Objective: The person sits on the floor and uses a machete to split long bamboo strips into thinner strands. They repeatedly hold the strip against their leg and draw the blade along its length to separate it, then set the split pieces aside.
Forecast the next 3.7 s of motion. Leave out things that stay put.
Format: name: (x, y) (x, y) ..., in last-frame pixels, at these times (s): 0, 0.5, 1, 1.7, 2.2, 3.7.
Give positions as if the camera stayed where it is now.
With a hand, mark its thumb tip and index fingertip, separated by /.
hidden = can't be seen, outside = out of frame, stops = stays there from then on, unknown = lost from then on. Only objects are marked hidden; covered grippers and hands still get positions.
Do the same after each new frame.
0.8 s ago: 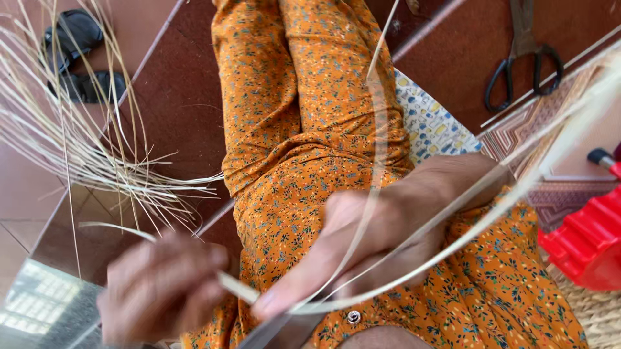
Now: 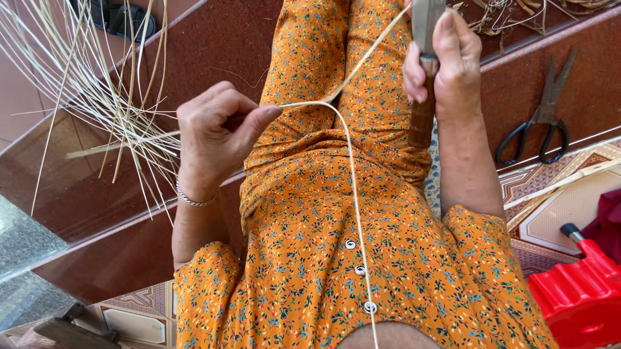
machete with wooden handle: (426, 58) (451, 44) (323, 80) (341, 17) (354, 5) (358, 100)
long thin bamboo strip: (325, 104) (296, 76) (315, 84) (283, 48) (194, 61) (371, 42)
left hand: (277, 105)/(255, 111) (284, 74)/(273, 76) (303, 78)/(285, 85) (275, 47)/(277, 39) (200, 74)/(217, 85) (338, 114)/(354, 56)
right hand: (454, 20)/(415, 23) (484, 6)/outside (338, 73)/(309, 76) outside outside (356, 70)/(334, 67)

